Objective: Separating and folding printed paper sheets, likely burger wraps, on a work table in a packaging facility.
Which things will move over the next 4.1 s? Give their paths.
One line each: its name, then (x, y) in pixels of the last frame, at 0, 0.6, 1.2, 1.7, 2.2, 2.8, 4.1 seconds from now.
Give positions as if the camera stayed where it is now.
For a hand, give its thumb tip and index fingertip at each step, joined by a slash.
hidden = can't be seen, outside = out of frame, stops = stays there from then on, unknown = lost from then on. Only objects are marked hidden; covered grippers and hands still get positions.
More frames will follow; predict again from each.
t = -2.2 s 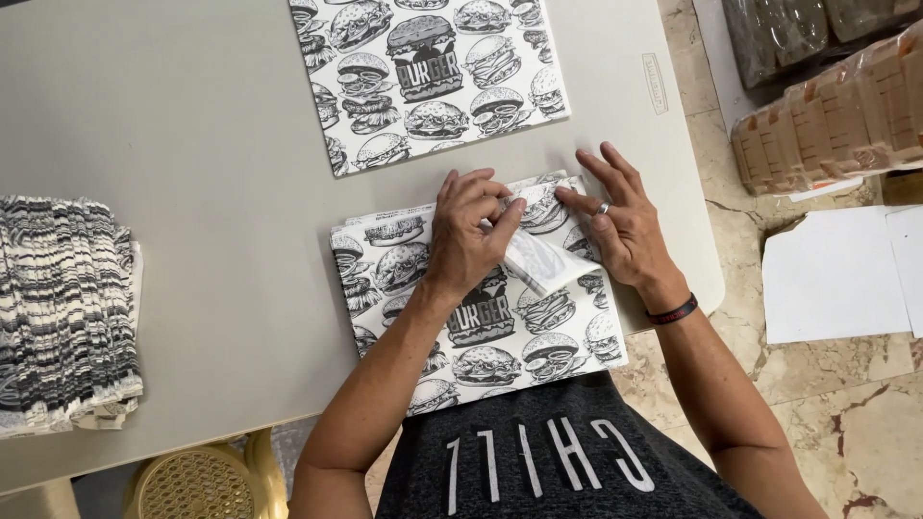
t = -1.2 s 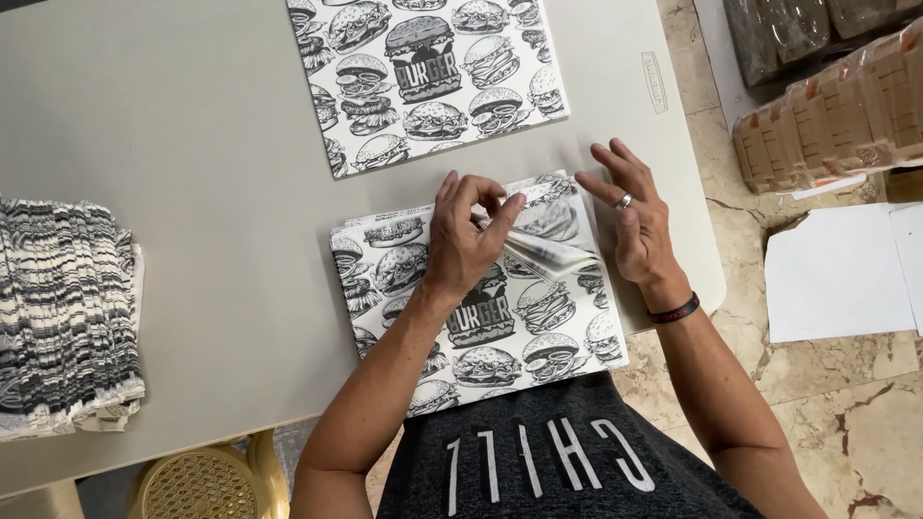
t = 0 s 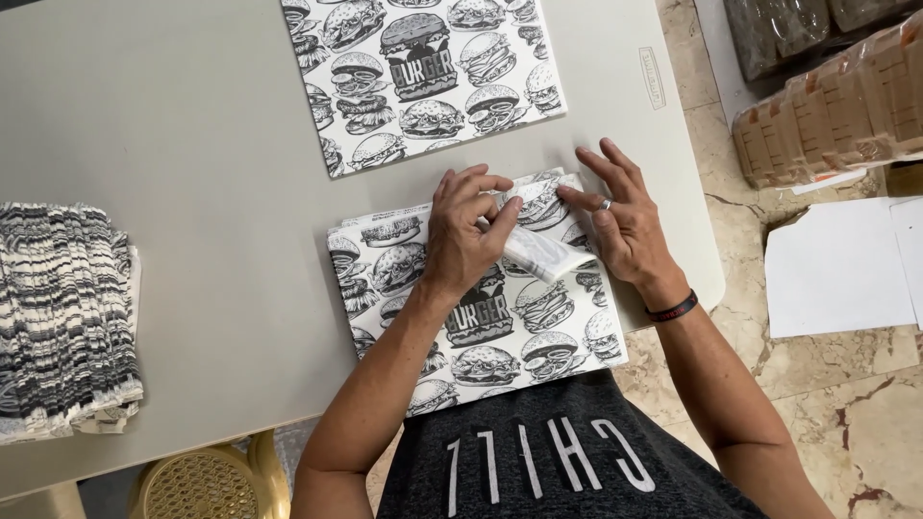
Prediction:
left hand: (520, 202)/(495, 232) (516, 199)/(495, 231) (509, 193)/(502, 200) (392, 335)/(386, 329) (386, 423)/(391, 414) (297, 416)/(304, 410) (514, 196)/(509, 230)
right hand: (597, 215)/(559, 190) (605, 209)/(564, 186) (655, 252)/(593, 174) (578, 234)/(567, 233) (572, 226)/(572, 230) (571, 225)/(569, 223) (618, 200)/(593, 166)

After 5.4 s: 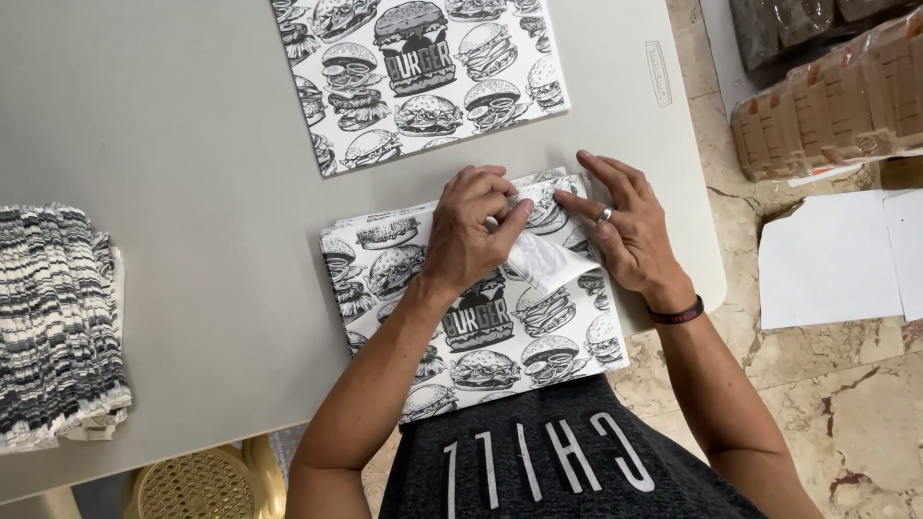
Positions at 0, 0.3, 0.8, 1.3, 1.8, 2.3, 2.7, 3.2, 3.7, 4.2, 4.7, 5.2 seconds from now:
left hand: (528, 205)/(503, 231) (527, 200)/(511, 220) (531, 206)/(502, 231) (530, 198)/(507, 229) (534, 200)/(514, 202) (532, 203)/(502, 230) (531, 199)/(510, 230) (529, 199)/(507, 219) (532, 200)/(502, 231) (531, 197)/(510, 230) (531, 198)/(505, 231) (536, 204)/(512, 213)
right hand: (601, 229)/(556, 192) (617, 218)/(574, 182) (607, 230)/(563, 187) (604, 221)/(564, 189) (621, 217)/(573, 186) (612, 223)/(565, 187) (614, 217)/(569, 188) (629, 221)/(575, 183) (610, 227)/(563, 191) (611, 219)/(568, 187) (609, 228)/(564, 186) (575, 224)/(581, 206)

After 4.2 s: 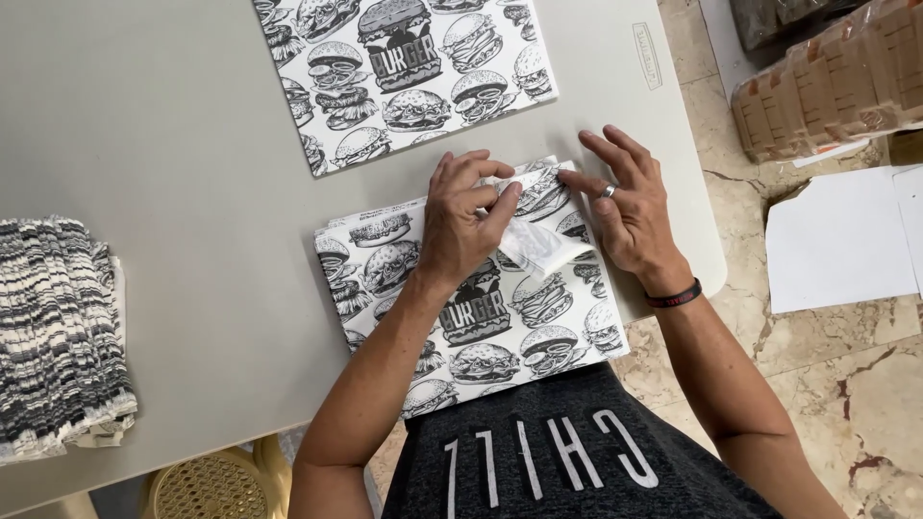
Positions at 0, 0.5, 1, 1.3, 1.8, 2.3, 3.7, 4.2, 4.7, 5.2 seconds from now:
left hand: (520, 187)/(502, 221) (521, 188)/(497, 222) (526, 194)/(503, 205) (521, 188)/(512, 198) (517, 184)/(502, 223) (523, 193)/(495, 223) (526, 210)/(519, 206) (519, 207)/(520, 195) (521, 211)/(521, 207) (518, 210)/(521, 207)
right hand: (601, 204)/(558, 175) (599, 214)/(553, 174) (567, 212)/(572, 194) (562, 221)/(564, 232) (590, 212)/(555, 178) (588, 205)/(576, 161) (573, 193)/(566, 195) (578, 188)/(569, 197) (583, 179)/(576, 204) (586, 203)/(570, 177)

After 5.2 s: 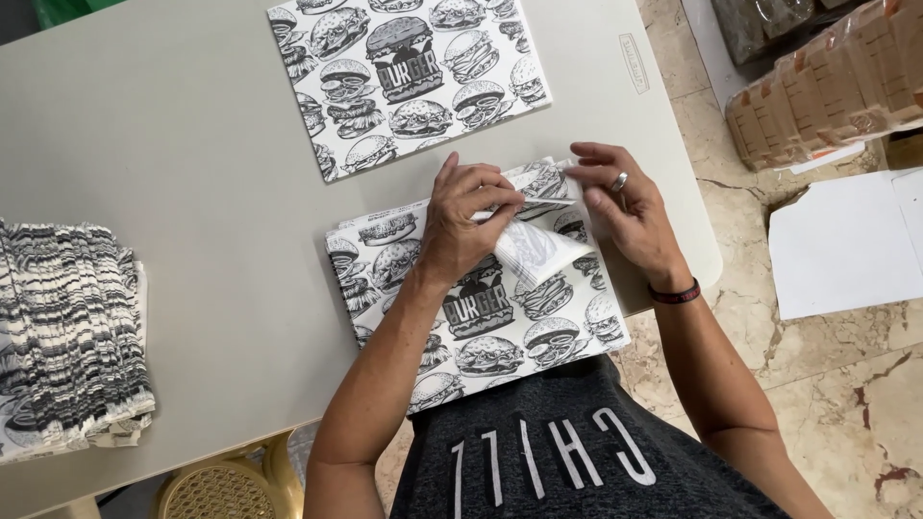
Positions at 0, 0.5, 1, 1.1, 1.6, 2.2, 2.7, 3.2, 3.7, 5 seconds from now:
left hand: (519, 207)/(521, 203) (516, 204)/(522, 196) (500, 215)/(502, 219) (500, 216)/(501, 220) (489, 180)/(502, 215) (524, 201)/(501, 212) (521, 209)/(514, 200) (522, 197)/(501, 220) (516, 190)/(505, 201) (521, 194)/(493, 218)
right hand: (581, 193)/(566, 171) (559, 204)/(567, 208) (564, 195)/(568, 200) (562, 199)/(565, 200) (597, 197)/(563, 184) (596, 199)/(553, 161) (602, 190)/(560, 164) (588, 195)/(552, 172) (601, 193)/(556, 169) (582, 201)/(543, 178)

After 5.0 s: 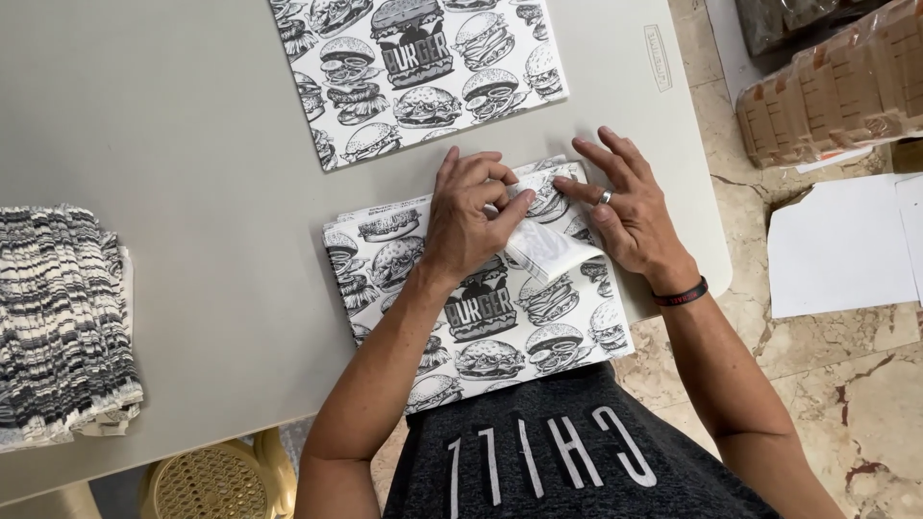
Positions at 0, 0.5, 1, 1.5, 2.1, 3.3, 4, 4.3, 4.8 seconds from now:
left hand: (531, 196)/(500, 220) (529, 191)/(500, 220) (536, 196)/(506, 199) (531, 192)/(500, 220) (531, 190)/(501, 218) (532, 185)/(505, 201) (527, 184)/(504, 201) (523, 187)/(503, 217) (525, 187)/(500, 216)
right hand: (597, 210)/(555, 180) (607, 202)/(567, 176) (619, 211)/(572, 168) (597, 210)/(557, 178) (606, 204)/(566, 175) (620, 206)/(572, 169) (621, 207)/(572, 170) (612, 201)/(570, 174) (613, 210)/(569, 170)

